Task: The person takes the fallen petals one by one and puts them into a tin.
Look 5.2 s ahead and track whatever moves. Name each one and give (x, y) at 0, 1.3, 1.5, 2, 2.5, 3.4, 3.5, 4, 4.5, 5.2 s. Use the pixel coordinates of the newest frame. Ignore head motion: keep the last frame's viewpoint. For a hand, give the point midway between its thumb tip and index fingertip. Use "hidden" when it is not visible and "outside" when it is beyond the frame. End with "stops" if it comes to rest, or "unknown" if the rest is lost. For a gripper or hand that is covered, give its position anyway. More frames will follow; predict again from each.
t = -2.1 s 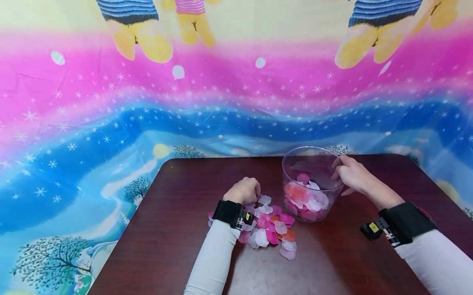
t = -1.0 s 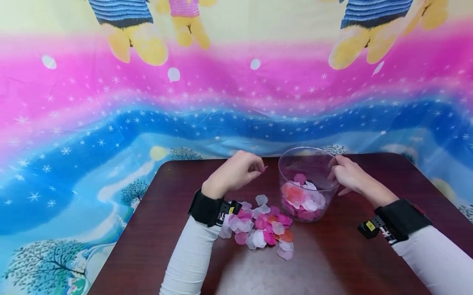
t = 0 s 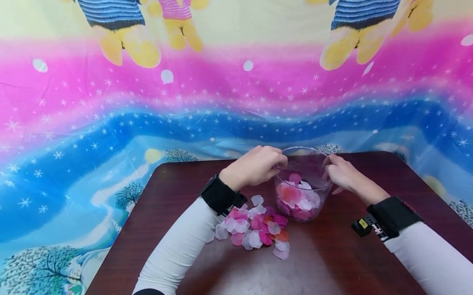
white petal: (257, 200) (258, 202) (255, 190) (274, 158) (285, 173) hidden hidden hidden hidden hidden
left hand: (284, 171) (252, 196) (252, 189) (273, 160) (288, 167) (237, 207) (235, 213) (238, 217) (236, 226) (235, 223)

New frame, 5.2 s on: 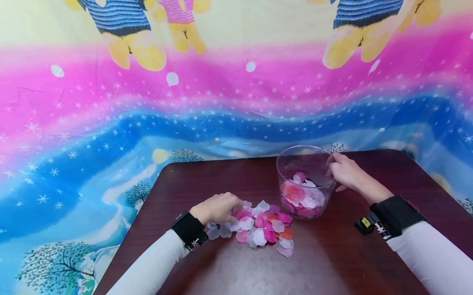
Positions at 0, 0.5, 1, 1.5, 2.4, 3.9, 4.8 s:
bright pink petal: hidden (234, 212) (247, 183) (302, 161) hidden hidden hidden
pale lilac petal: hidden (246, 220) (246, 220) (246, 220) (246, 220) (256, 188) hidden
left hand: (239, 221) (235, 217) (243, 190) (295, 168) (265, 169) (252, 188) (293, 171)

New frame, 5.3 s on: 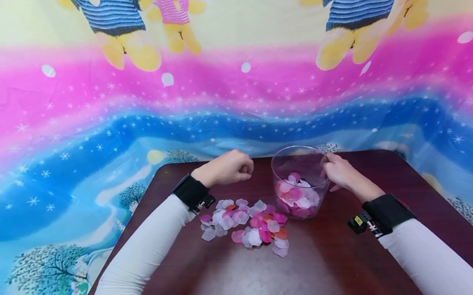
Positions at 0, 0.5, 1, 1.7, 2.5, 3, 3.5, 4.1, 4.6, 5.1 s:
pale lilac petal: (241, 217) (241, 217) (240, 216) (254, 181) hidden hidden hidden hidden hidden hidden
small bunch of light pink petals: hidden hidden hidden hidden hidden hidden hidden (243, 210) (246, 207) (257, 181)
left hand: (251, 178) (244, 213) (244, 213) (254, 178) (300, 166) (256, 179) (246, 213) (249, 213) (251, 206) (262, 177)

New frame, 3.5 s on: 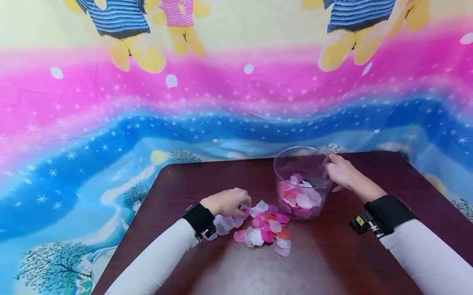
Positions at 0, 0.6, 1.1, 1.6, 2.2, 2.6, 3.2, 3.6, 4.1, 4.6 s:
small bunch of light pink petals: hidden (245, 210) (248, 207) (259, 180) (302, 173) (301, 174) hidden hidden hidden hidden
left hand: (248, 213) (251, 213) (253, 206) (264, 177) (306, 167) (305, 169) (270, 178) (264, 218) (287, 245) (284, 240)

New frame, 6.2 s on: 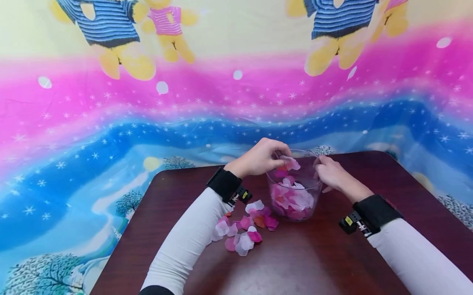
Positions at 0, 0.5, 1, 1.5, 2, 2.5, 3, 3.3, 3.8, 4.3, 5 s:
bunch of pink and orange petals: (289, 164) (283, 177) (283, 177) hidden hidden hidden hidden hidden hidden hidden hidden
white petal: hidden hidden hidden (244, 240) (244, 238) (243, 225) (247, 185) (276, 170) hidden hidden hidden
translucent white petal: hidden hidden hidden hidden (241, 246) (256, 257) stops
left hand: (290, 161) (287, 163) (266, 168) (248, 214) (253, 239) (250, 219) (254, 182) (285, 164) (281, 165) (255, 208) (253, 231)

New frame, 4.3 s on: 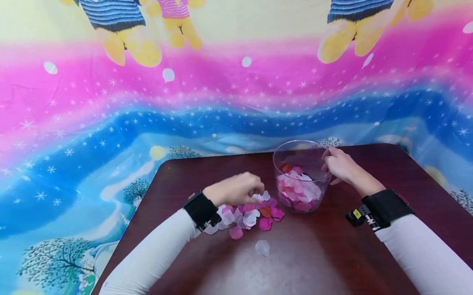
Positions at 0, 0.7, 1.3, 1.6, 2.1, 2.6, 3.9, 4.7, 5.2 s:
small bunch of white and pink petals: (251, 217) (254, 215) (253, 205) (249, 190) (280, 158) (302, 156) hidden hidden hidden
translucent white petal: (262, 247) (262, 247) (262, 247) (262, 247) (262, 247) (262, 247) (262, 247) (267, 237) (267, 231)
left hand: (262, 200) (259, 223) (256, 208) (256, 191) (287, 157) (305, 160) (270, 185) (271, 234) (271, 230)

